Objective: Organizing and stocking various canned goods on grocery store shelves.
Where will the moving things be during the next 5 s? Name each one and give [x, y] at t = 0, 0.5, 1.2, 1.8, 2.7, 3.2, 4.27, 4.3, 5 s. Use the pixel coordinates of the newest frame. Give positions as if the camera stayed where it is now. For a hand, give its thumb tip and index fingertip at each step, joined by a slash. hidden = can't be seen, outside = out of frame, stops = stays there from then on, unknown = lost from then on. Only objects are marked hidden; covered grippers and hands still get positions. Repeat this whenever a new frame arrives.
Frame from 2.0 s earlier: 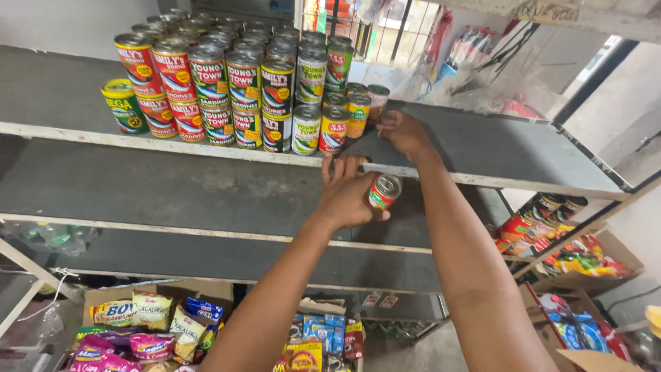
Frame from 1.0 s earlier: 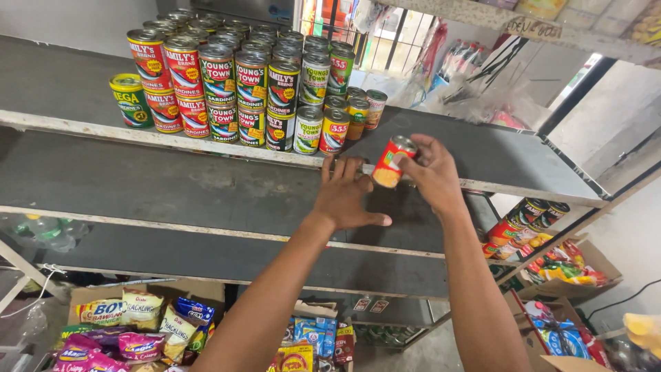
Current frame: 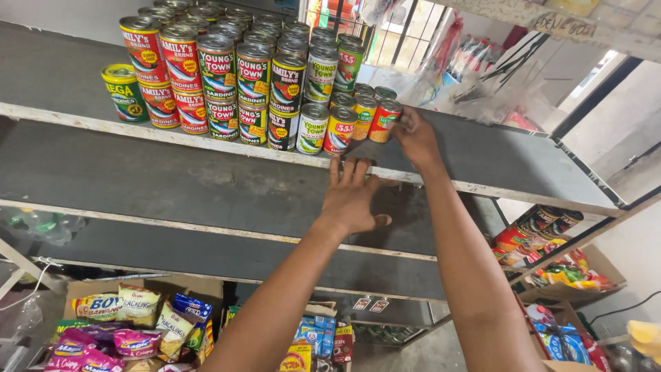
red San Marino can: [384, 121] [385, 121] [382, 121] [373, 133] [365, 133] [365, 137] stops
left hand: [387, 222]/[379, 178] [388, 223]/[373, 181] [383, 226]/[371, 185] [379, 224]/[372, 182] [377, 215]/[369, 177] [348, 176]/[330, 144] [333, 131]/[347, 106] [334, 129]/[348, 103] [386, 82]/[380, 79]
right hand: [387, 126]/[391, 108] [403, 140]/[413, 122] [387, 134]/[403, 112] [370, 144]/[378, 118] [367, 141]/[368, 124] [370, 143]/[368, 124] [383, 141]/[373, 114] [382, 141]/[373, 114] [387, 129]/[395, 115]

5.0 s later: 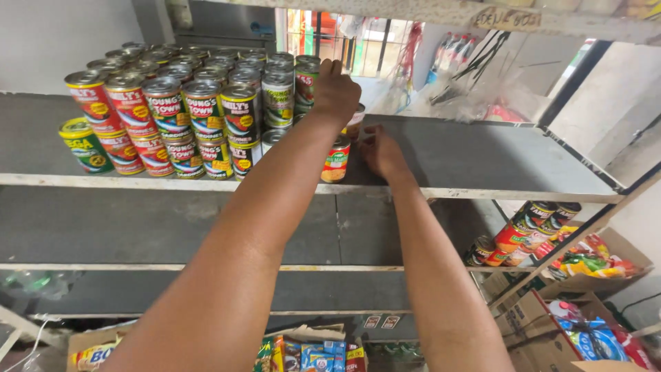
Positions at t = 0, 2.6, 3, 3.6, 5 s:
left hand: [352, 100]/[346, 98] outside outside unknown

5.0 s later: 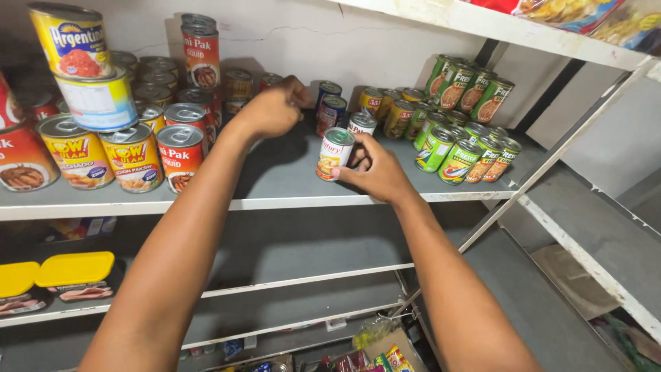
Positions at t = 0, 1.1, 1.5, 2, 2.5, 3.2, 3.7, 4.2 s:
white Century tuna can: [334, 155] [333, 162] [338, 161] [343, 163] outside hidden hidden hidden
blue can with red picture: [330, 115] [330, 115] [330, 121] [327, 99] [394, 138] hidden hidden hidden
blue can with red picture: [328, 91] hidden hidden hidden [369, 183] outside hidden hidden
left hand: [300, 119]/[309, 104] [338, 134]/[329, 95] [338, 136]/[324, 96] [343, 114]/[320, 82] [406, 152]/[386, 111] outside unknown
right hand: [334, 175]/[346, 143] [328, 188]/[337, 161] [334, 180]/[338, 162] [338, 177]/[344, 158] outside/[510, 343] unknown

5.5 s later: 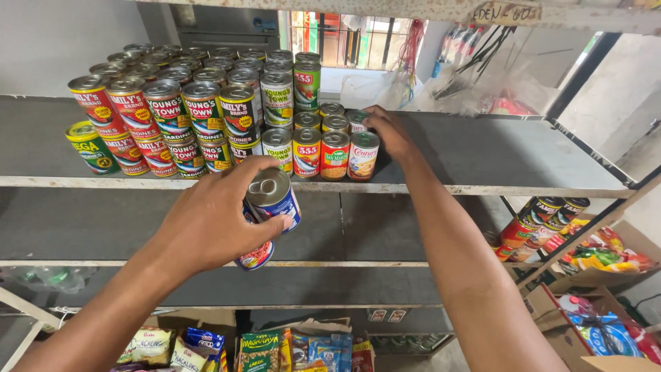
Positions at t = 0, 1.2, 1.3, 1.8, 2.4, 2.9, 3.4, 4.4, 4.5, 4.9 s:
blue can with red picture: [274, 202] [329, 148] [340, 133] [382, 123] [375, 123] [391, 96] [362, 114] [355, 113] stops
blue can with red picture: [254, 249] [295, 178] [304, 166] [317, 129] [330, 134] [334, 107] [327, 99] [323, 100] stops
left hand: [291, 223]/[275, 160] [334, 158]/[325, 110] [341, 145]/[333, 97] [352, 104]/[344, 66] [351, 102]/[340, 74] [347, 84]/[346, 52] [338, 70]/[342, 38] [333, 75]/[340, 43] [333, 76]/[340, 44] [333, 78]/[342, 50]
right hand: [366, 119]/[359, 118] [366, 142]/[344, 88] [356, 159]/[338, 91] [384, 138]/[387, 85] [371, 135]/[373, 96] [386, 100]/[396, 72] [372, 130]/[366, 103] [363, 139]/[361, 114] [367, 140]/[365, 112] [397, 157]/[399, 131]

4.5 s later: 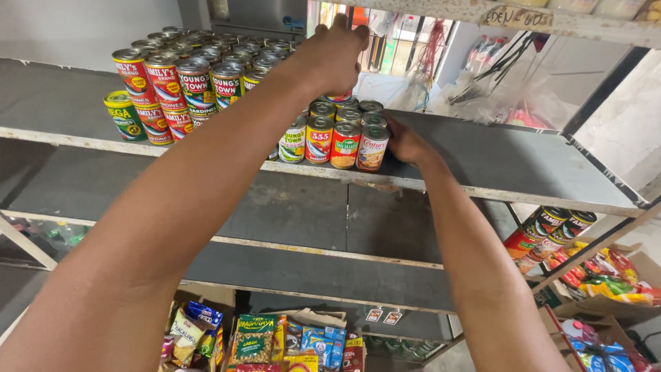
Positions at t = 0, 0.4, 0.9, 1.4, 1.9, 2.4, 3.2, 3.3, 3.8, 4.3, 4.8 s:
left hand: [350, 70]/[360, 40] [350, 72]/[362, 46] [364, 75]/[366, 55] [354, 72]/[360, 64] [350, 72]/[357, 69] [357, 82]/[359, 68] [290, 74]/[303, 61] [255, 94]/[269, 78] outside outside outside
right hand: [378, 138]/[379, 111] [407, 157]/[411, 133] [405, 158]/[405, 140] [405, 156]/[403, 142] [403, 157]/[401, 144] [403, 156]/[400, 144] [405, 156]/[406, 143] [408, 156]/[410, 141] [292, 142]/[294, 138] outside outside

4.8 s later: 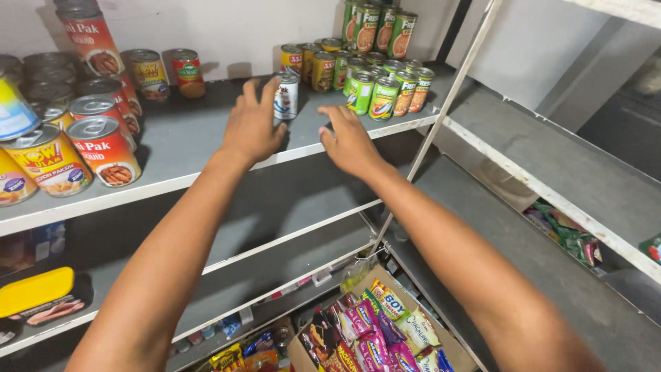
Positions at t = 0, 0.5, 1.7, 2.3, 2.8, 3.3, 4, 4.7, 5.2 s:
small white Uni-Pak can: [286, 96] [291, 91] [288, 91] [288, 88] [287, 86] [294, 87] [285, 92] [428, 149] [603, 219]
yellow 555 can: [322, 71] [322, 71] hidden hidden hidden hidden [331, 71] [562, 225] outside
left hand: [282, 128]/[274, 82] [292, 103]/[286, 75] [290, 105]/[281, 79] [288, 103]/[279, 75] [289, 101]/[279, 76] [295, 102]/[288, 77] [292, 108]/[278, 71] unknown
right hand: [322, 131]/[321, 110] [317, 80]/[326, 48] [277, 68]/[290, 42] [273, 70]/[291, 40] [276, 66]/[290, 41] [286, 68]/[287, 46] [334, 30]/[332, 51] [592, 248]/[595, 213] outside

